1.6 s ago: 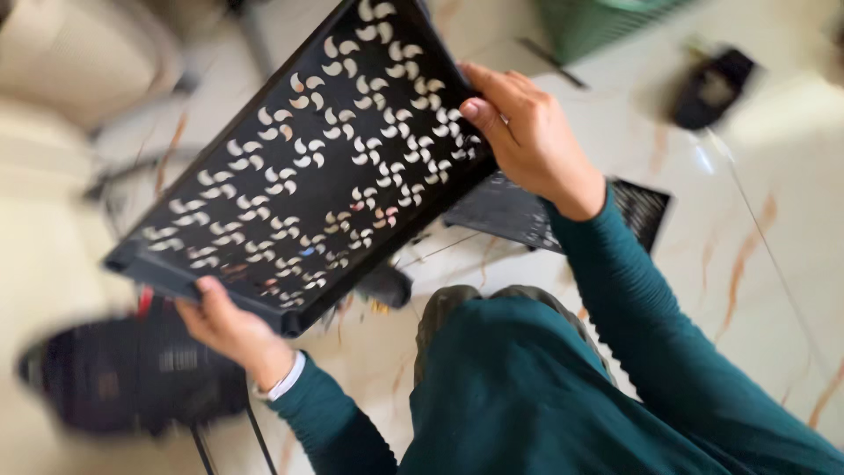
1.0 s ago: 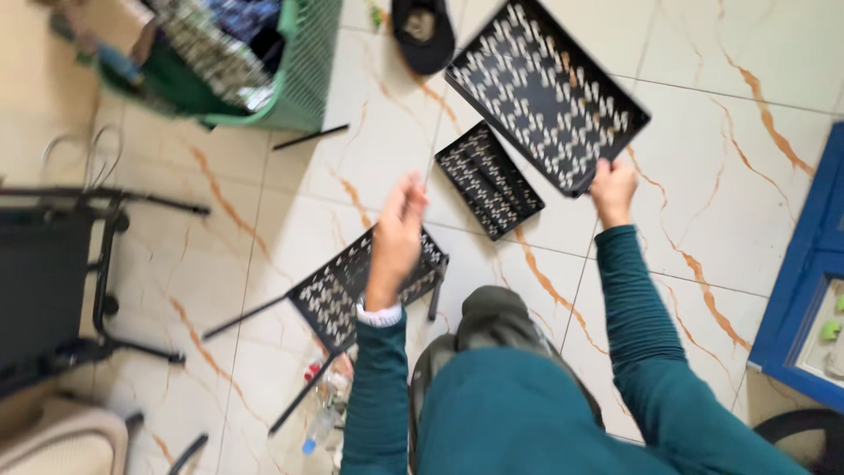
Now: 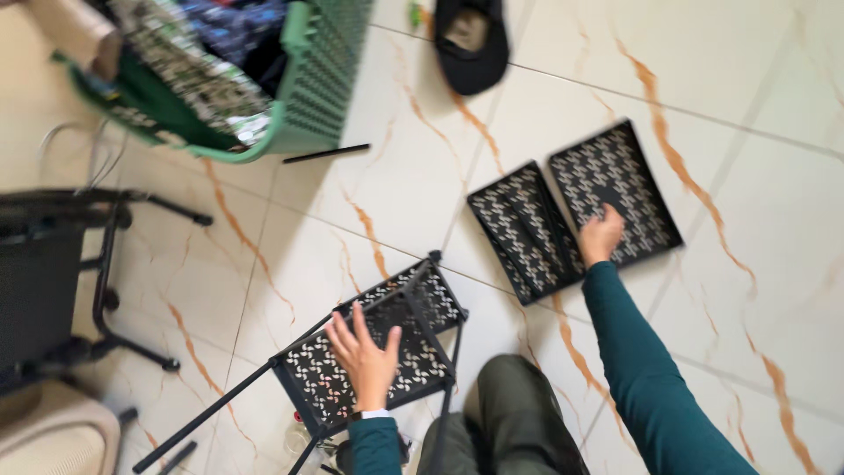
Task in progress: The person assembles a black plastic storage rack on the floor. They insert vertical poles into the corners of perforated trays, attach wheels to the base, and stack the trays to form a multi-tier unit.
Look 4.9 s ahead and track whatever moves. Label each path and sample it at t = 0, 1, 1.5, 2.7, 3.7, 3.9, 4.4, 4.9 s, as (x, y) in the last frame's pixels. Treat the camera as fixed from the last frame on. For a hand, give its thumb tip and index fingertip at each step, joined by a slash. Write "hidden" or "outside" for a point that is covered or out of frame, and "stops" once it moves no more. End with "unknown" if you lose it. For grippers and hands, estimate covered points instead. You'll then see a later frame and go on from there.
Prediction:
black pole: (326, 153) (353, 154) (507, 230) hidden outside outside (264, 419) outside
black pole: (204, 416) (204, 416) (204, 416) (204, 416) (204, 416) (204, 416) (249, 406) outside
left hand: (396, 328)/(354, 304) (386, 319)/(341, 295) (374, 318)/(325, 292) (464, 383)/(462, 378) outside outside (294, 395)/(301, 393) outside/(156, 466)
right hand: (596, 213)/(606, 198) (402, 177)/(396, 170) (479, 270)/(478, 259) (457, 406)/(454, 396) (304, 455)/(304, 441) (301, 393)/(296, 380) (289, 377)/(282, 372) outside

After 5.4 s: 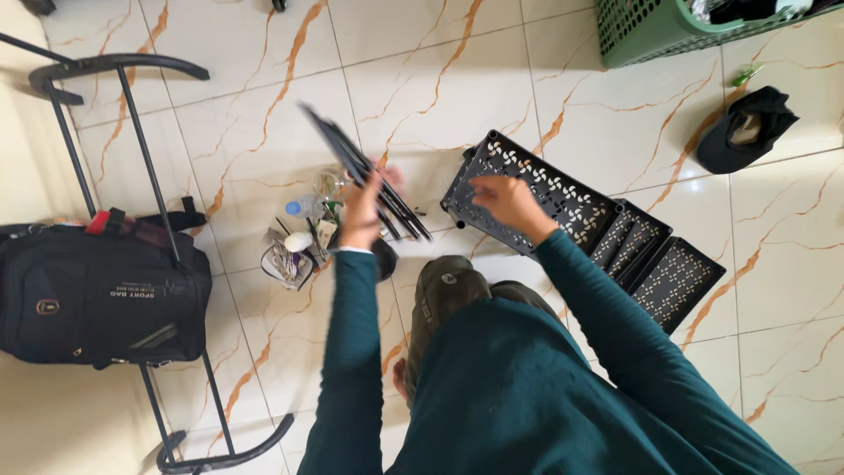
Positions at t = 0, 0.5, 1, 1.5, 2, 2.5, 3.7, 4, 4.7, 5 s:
black pole: (363, 172) (427, 216) (431, 173) (679, 227) (704, 319) (675, 295) hidden hidden hidden hidden
black pole: (458, 222) (464, 205) (455, 174) hidden hidden hidden hidden hidden hidden hidden
left hand: (374, 172)/(378, 162) (432, 209)/(436, 203) (445, 175)/(451, 159) (683, 239)/(694, 236) (679, 316)/(667, 300) (628, 307)/(622, 301) (582, 280)/(583, 275) (581, 284)/(581, 282) (560, 280)/(556, 277) (557, 281)/(551, 266)
right hand: (476, 198)/(470, 181) (458, 209)/(453, 201) (491, 233)/(493, 224) (652, 276)/(641, 270) (680, 336)/(678, 330) (662, 306)/(661, 302) (578, 287)/(582, 274) (579, 290)/(581, 281) (602, 270)/(616, 256) (626, 243)/(646, 218)

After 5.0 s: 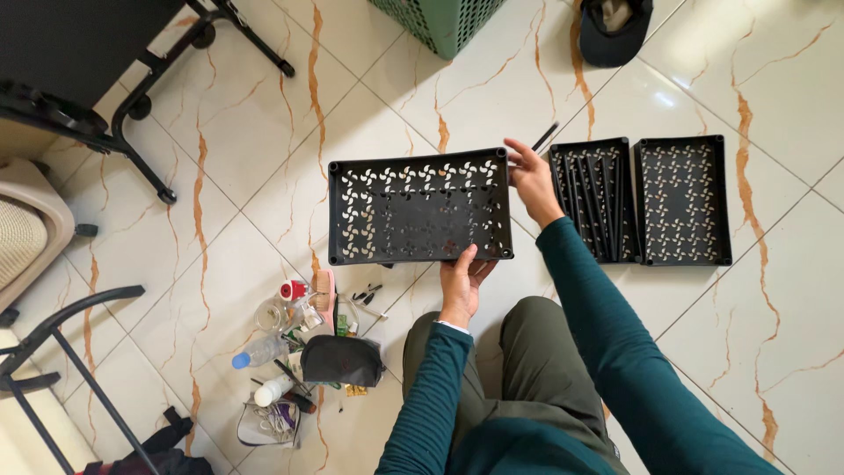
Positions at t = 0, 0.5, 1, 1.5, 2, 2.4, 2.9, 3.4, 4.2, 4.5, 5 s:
black perforated tray: (419, 207) (401, 207) (403, 205) (376, 223) (400, 241) (467, 276) (557, 251) (547, 297) (698, 204) (688, 195) (698, 196)
black pole: hidden hidden hidden (287, 208) (287, 208) (297, 263) (417, 232) (400, 295) (543, 270) (539, 274) (528, 280)
left hand: (472, 248)/(466, 239) (377, 282)/(358, 269) (339, 259)/(333, 251) (322, 273)/(310, 250) (317, 197)/(299, 167) (368, 234)/(363, 211) (439, 274)/(416, 232) (439, 279)/(440, 267) (565, 237)/(563, 225) (555, 239)/(552, 232) (524, 240)/(523, 237)
right hand: (509, 173)/(507, 141) (411, 203)/(406, 186) (337, 266)/(332, 261) (332, 274)/(331, 270) (382, 322)/(373, 321) (473, 367)/(469, 370) (499, 368)/(478, 360) (677, 302)/(688, 280) (699, 261)/(719, 264) (707, 250)/(716, 247) (537, 207)/(537, 191)

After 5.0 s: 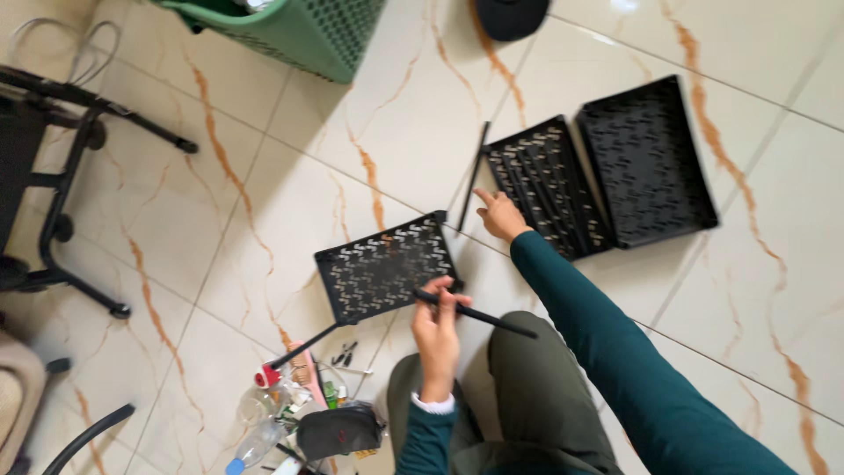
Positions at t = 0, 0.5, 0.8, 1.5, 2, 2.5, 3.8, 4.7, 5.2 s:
black pole: (473, 175) (477, 190) (514, 240) (532, 211) hidden hidden hidden hidden hidden
black pole: (475, 314) (479, 314) (507, 268) hidden hidden hidden hidden hidden hidden
black pole: hidden (450, 303) (450, 303) (450, 303) (435, 305) (366, 265) (232, 353) (592, 235) hidden
black pole: (303, 346) (303, 346) (303, 346) (303, 346) (303, 346) (303, 346) (314, 311) (568, 212) hidden
left hand: (447, 291)/(449, 281) (437, 288)/(442, 275) (472, 239)/(475, 227) (493, 365)/(502, 360) (461, 310)/(456, 284) (451, 313)/(442, 290) (341, 324)/(353, 295) (499, 295)/(493, 278) (467, 297)/(462, 286)
right hand: (479, 210)/(476, 192) (495, 227)/(498, 213) (537, 273)/(524, 268) (534, 221)/(533, 204) (461, 290)/(454, 282) (442, 280)/(445, 277) (354, 324)/(362, 331) (569, 226)/(576, 212) (528, 258)/(530, 247)

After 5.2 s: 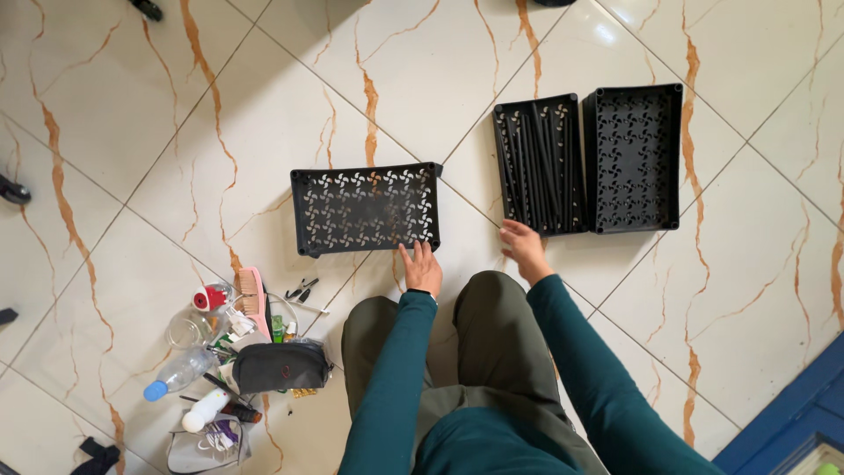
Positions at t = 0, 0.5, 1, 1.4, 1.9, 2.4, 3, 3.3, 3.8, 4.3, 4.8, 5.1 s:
black perforated base tray: (365, 208) (379, 214) (427, 263) (432, 305) (427, 344) (388, 385) (447, 418) (420, 403) (389, 398) (381, 349) (389, 373) (422, 384)
black caster wheel: hidden (436, 236) (442, 313) (499, 437) (487, 468) (532, 469) (506, 414) (470, 415) (489, 404) (531, 357) hidden hidden
black caster wheel: (437, 169) (448, 140) (520, 128) (522, 220) (471, 268) (398, 321) (510, 341) (467, 356) (488, 361) (511, 325) hidden hidden
black caster wheel: hidden hidden (459, 332) hidden hidden hidden hidden hidden (413, 379) (447, 287) (516, 262) (558, 349)
black caster wheel: hidden (347, 291) (418, 361) hidden hidden hidden hidden (450, 387) (422, 398) (492, 328) (511, 350) hidden
left hand: (431, 259)/(426, 248) (398, 241)/(407, 235) (395, 346)/(378, 339) (436, 466)/(397, 460) outside/(417, 452) outside outside outside/(387, 452) (418, 461)/(360, 417) (318, 424)/(303, 393) outside/(296, 434) outside/(237, 461)
right hand: (499, 229)/(501, 219) (482, 257)/(476, 246) (507, 367)/(496, 331) outside outside outside (486, 459)/(491, 422) (442, 452)/(448, 417) (479, 418)/(472, 413) (571, 346)/(526, 343) (496, 303)/(502, 280) (526, 384)/(550, 391)

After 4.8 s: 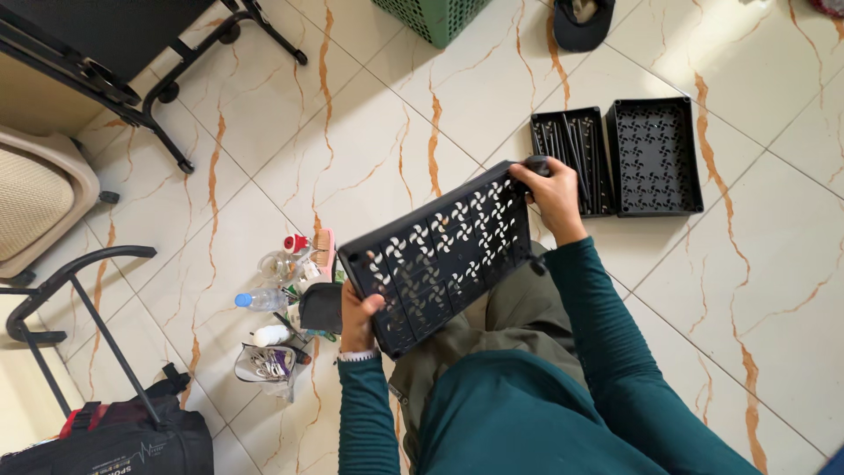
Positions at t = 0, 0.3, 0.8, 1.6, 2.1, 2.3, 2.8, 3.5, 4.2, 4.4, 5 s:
black perforated base tray: (438, 257) (461, 226) (473, 247) (431, 231) (481, 216) (493, 202) (496, 206) (481, 218) (466, 176) (465, 187) (455, 192)
black caster wheel: hidden hidden hidden (560, 229) (578, 189) (582, 167) stops
black caster wheel: hidden hidden hidden (570, 217) (588, 193) (594, 185) stops
black caster wheel: (535, 166) (555, 179) (558, 199) (555, 219) (565, 195) (560, 178) stops
black caster wheel: (538, 265) hidden hidden (426, 151) (497, 152) (511, 143) (523, 145) (567, 203) stops
left hand: (381, 292)/(371, 254) (385, 262)/(342, 222) (481, 218)/(457, 201) (378, 226)/(363, 218) (439, 192)/(428, 186) (452, 180)/(442, 175) (460, 185)/(450, 179) (432, 197)/(425, 194) (365, 220)/(385, 211) (373, 230)/(390, 226) (381, 233)/(402, 229)
right hand: (516, 168)/(522, 163) (527, 173)/(540, 164) (530, 195)/(535, 186) (576, 203)/(565, 209) (591, 188)/(585, 201) (554, 168)/(552, 162) (511, 142)/(526, 129) (584, 192)/(582, 198) (494, 223)/(490, 213) (485, 223)/(484, 222) (481, 220)/(480, 218)

